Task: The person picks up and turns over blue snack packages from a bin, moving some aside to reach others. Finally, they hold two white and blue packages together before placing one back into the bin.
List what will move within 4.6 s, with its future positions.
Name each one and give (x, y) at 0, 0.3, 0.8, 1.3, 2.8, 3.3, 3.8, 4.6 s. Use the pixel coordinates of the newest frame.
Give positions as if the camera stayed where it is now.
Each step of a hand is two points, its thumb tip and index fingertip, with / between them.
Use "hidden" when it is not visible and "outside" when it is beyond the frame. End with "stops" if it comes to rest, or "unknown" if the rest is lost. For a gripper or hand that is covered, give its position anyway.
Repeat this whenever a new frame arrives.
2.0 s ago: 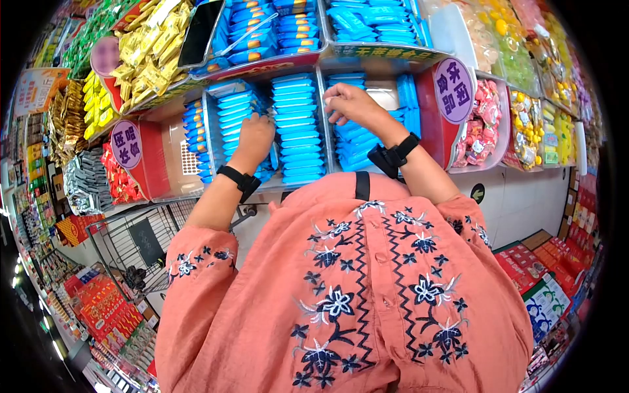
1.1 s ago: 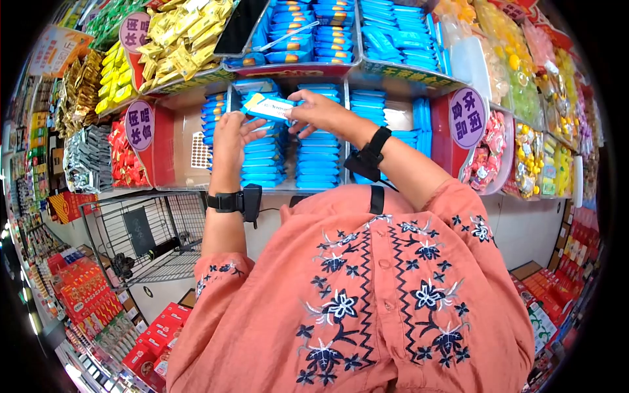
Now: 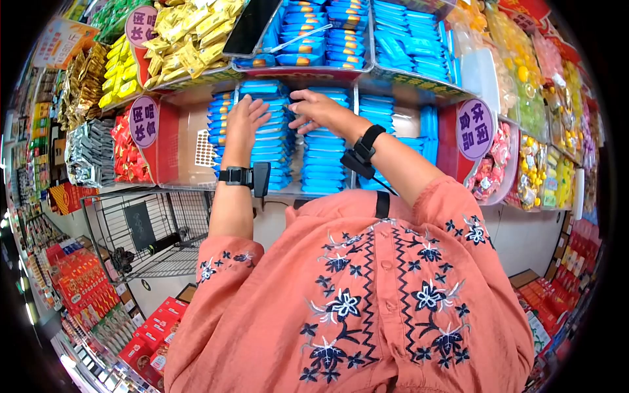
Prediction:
left hand: (247, 95)/(251, 97) (254, 85)/(259, 101) (256, 106)/(264, 110) (252, 103)/(250, 93) (255, 94)/(247, 84) (254, 93)/(248, 86) (296, 103)/(292, 101) (308, 114)/(305, 114)
right hand: (293, 108)/(293, 97) (293, 116)/(293, 106) (300, 119)/(298, 111) (305, 119)/(301, 114) (318, 119)/(313, 117) (324, 115)/(319, 115) (402, 37)/(400, 35) (393, 47)/(399, 45)

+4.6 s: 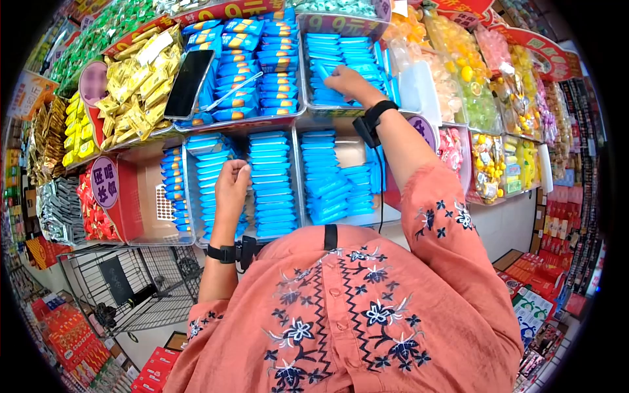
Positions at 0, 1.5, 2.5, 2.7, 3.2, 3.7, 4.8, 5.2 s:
blue and white cracker packet: (205, 144) (205, 144) (205, 144) (205, 144) (205, 144) (206, 151) (225, 160) (223, 161)
blue and white cracker packet: (325, 77) (271, 157) (271, 157) (273, 156) (278, 159) (283, 162) (274, 174) (278, 172)
left hand: (249, 166)/(246, 166) (240, 150)/(246, 145) (243, 154)/(246, 155) (230, 153)/(232, 149) (202, 157)/(200, 147) (200, 160)/(197, 149) (208, 160)/(216, 154) (214, 162)/(215, 155)
right hand: (325, 83)/(332, 77) (292, 141)/(270, 151) (291, 143)/(280, 150) (293, 144)/(283, 150) unknown

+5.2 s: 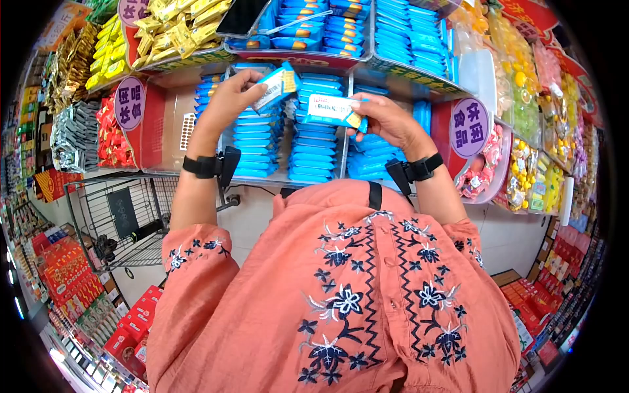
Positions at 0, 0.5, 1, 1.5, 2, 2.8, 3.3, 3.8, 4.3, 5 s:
blue and white cracker packet: (273, 88) (258, 74) (257, 72) stops
blue and white cracker packet: (334, 111) (387, 104) (384, 117) (379, 119) (378, 118) (384, 120) (409, 125) (430, 146) (450, 136) (432, 105)
blue and white cracker packet: hidden hidden hidden hidden hidden hidden (383, 137) (379, 133) (403, 123) (393, 108)
left hand: (264, 87)/(265, 82) (249, 82)/(251, 70) (247, 77)/(244, 65) (247, 76)/(240, 63) (264, 90)/(258, 78) (322, 117)/(317, 107) (370, 143)/(370, 128) (362, 140)/(369, 134) (388, 121)/(390, 109) (374, 104)/(378, 87)
right hand: (354, 103)/(346, 107) (404, 108)/(395, 103) (398, 120)/(393, 112) (392, 117)/(387, 113) (393, 115)/(387, 111) (406, 124)/(395, 113) (427, 132)/(419, 122) (447, 156)/(439, 145) (467, 149)/(460, 137) (455, 115)/(445, 102)

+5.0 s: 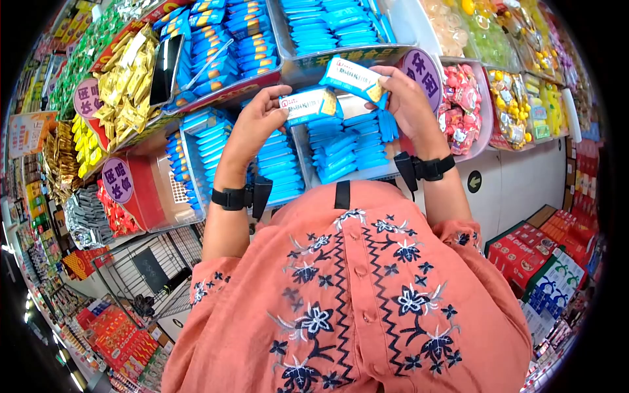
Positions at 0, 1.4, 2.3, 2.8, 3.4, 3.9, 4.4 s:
blue and white cracker packet: (355, 81) (339, 77) (334, 81) (332, 84) (329, 85) stops
blue and white cracker packet: (311, 105) (309, 106) (321, 113) (321, 116) stops
right hand: (384, 79)/(370, 70) (366, 72)/(353, 66) (362, 74)/(347, 69) (360, 76)/(345, 71) (357, 76)/(343, 71) stops

